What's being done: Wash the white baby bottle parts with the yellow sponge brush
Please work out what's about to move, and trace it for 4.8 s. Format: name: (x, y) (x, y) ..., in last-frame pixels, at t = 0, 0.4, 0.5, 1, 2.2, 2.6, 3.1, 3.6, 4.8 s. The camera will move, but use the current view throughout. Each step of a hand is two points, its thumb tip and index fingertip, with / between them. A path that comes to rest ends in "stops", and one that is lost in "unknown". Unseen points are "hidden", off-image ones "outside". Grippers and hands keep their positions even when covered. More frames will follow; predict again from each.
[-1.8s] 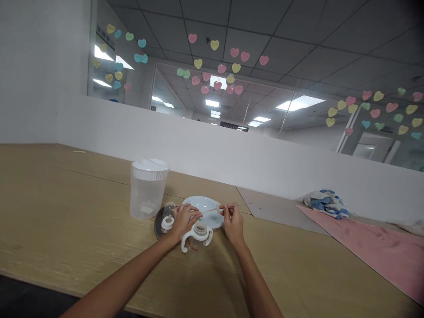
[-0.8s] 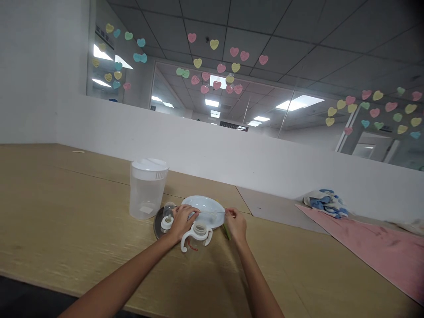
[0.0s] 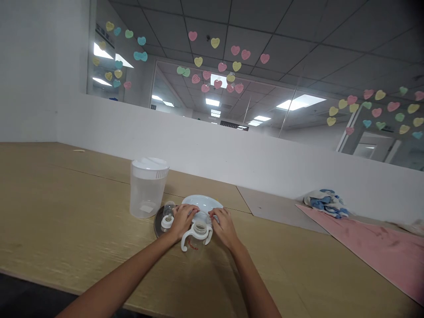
white bottle collar ring: (167, 222) (167, 222) (167, 222) (167, 222) hidden hidden (172, 203) (184, 204) (193, 214)
clear silicone bottle nipple: hidden hidden hidden hidden (220, 201) (216, 206) (224, 204) (211, 214) (201, 218)
left hand: (197, 210)/(200, 212) (198, 211)/(201, 214) (197, 211)/(200, 215) (195, 210)/(198, 210) (173, 211)/(178, 200) (173, 213)/(177, 200) (172, 209)/(174, 195) (177, 201)/(179, 194) (186, 208)/(192, 203)
right hand: (214, 217)/(207, 218) (208, 217)/(206, 223) (209, 216)/(205, 223) (213, 213)/(208, 219) (216, 215)/(216, 197) (214, 217)/(212, 202) (221, 213)/(219, 201) (207, 223)/(206, 216) (208, 211)/(201, 208)

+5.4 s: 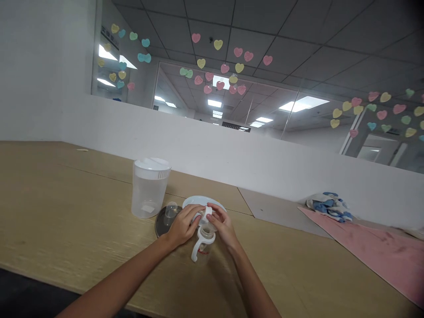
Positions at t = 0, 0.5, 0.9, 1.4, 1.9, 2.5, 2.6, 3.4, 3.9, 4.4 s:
clear baby bottle with white handles: (205, 241) (205, 241) (205, 241) (205, 241) (211, 238) (211, 238) (211, 237) (214, 237) (212, 238) (210, 238)
white bottle collar ring: (207, 213) (209, 211) (212, 210) (215, 211) (215, 222) (211, 225) stops
clear silicone bottle nipple: (203, 215) (205, 213) (206, 211) (208, 209) (216, 213) (212, 216) stops
left hand: (199, 217)/(206, 209) (203, 217)/(203, 215) (203, 215)/(203, 215) (195, 208)/(198, 201) (211, 244)/(207, 202) (208, 238)/(205, 202) (208, 238)/(205, 202) (206, 238)/(205, 206) stops
right hand: (209, 215)/(208, 205) (209, 214)/(210, 203) (211, 213)/(212, 202) (217, 213)/(217, 201) (221, 228)/(222, 215) (217, 231)/(215, 214) (216, 232)/(214, 215) (212, 230)/(204, 218) (201, 227)/(201, 217) (204, 229)/(205, 216)

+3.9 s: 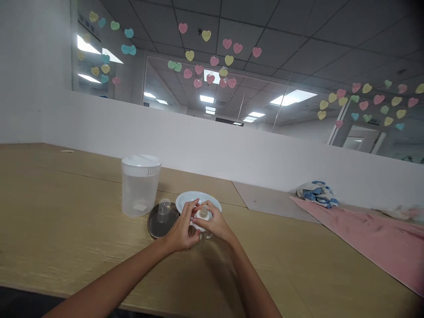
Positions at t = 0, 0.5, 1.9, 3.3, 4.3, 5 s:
clear plastic bottle cap: (164, 209) (164, 209) (164, 209) (164, 209) (167, 205) (198, 205)
left hand: (198, 231)/(199, 201) (198, 231)/(200, 200) (196, 231)/(201, 202) (200, 230)/(202, 203) (170, 208)/(174, 194) (194, 213)/(193, 200)
right hand: (194, 220)/(194, 211) (197, 223)/(197, 210) (201, 217)/(206, 205) (195, 214)/(196, 213) (193, 215)/(200, 204) (195, 215)/(200, 203)

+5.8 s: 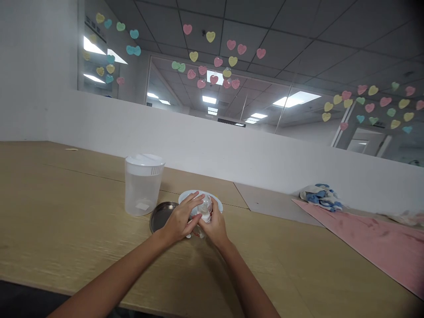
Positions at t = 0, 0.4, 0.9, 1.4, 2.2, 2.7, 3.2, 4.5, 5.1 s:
clear plastic bottle cap: (205, 206) (204, 209) (204, 211) (203, 212) (204, 212) (206, 210) (205, 209) (215, 213) hidden
left hand: (198, 215)/(204, 202) (201, 221)/(206, 202) (201, 222)/(206, 202) (201, 223)/(205, 205) (202, 224)/(207, 208) (204, 237)/(201, 197) (203, 234)/(201, 198) (203, 235)/(203, 205) (199, 233)/(201, 198)
right hand: (196, 216)/(208, 197) (196, 216)/(208, 194) (196, 216)/(204, 200) (198, 216)/(205, 200) (199, 215)/(207, 201) (202, 215)/(207, 200) (204, 211)/(208, 203) (214, 208)/(221, 196) (196, 217)/(201, 211)

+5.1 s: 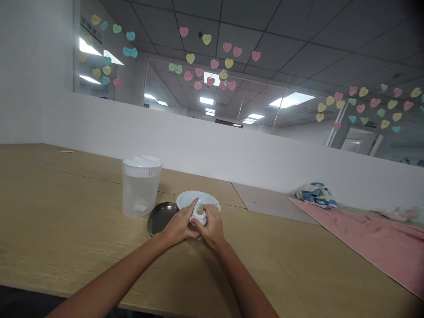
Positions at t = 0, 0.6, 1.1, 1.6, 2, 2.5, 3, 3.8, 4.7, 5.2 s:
white bottle collar ring: (199, 215) (199, 215) (199, 213) (213, 204) (235, 202) (226, 201) (224, 202) (212, 207) (217, 206) (211, 206)
clear silicone bottle nipple: (200, 208) (200, 208) (200, 207) (215, 202) (239, 203) (229, 202) (228, 203) (214, 203) (218, 205) (213, 203)
right hand: (193, 217)/(199, 211) (207, 214)/(208, 197) (195, 217)/(200, 201) (207, 206)/(213, 198) (227, 198)/(239, 197) (219, 200)/(229, 195) (217, 203)/(225, 196) (207, 209)/(209, 202) (211, 208)/(216, 200) (207, 208)/(208, 203)

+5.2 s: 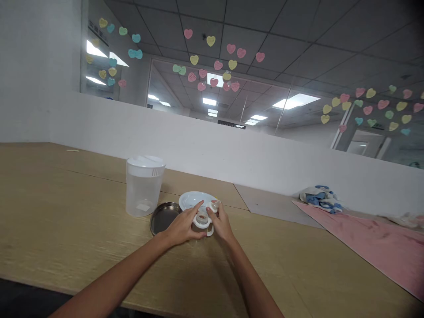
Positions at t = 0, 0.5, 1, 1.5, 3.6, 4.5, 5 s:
translucent plastic pitcher with white lid: (144, 186) (144, 186) (144, 186) (144, 186) (166, 184) (146, 181) (144, 181)
left hand: (205, 235)/(204, 201) (205, 235)/(204, 201) (205, 235)/(204, 202) (206, 235)/(205, 202) (168, 197)/(171, 182) (159, 188)/(131, 183) (160, 186)/(128, 182)
right hand: (209, 209)/(211, 204) (210, 208)/(213, 205) (213, 208)/(217, 208) (219, 212)/(212, 200) unknown

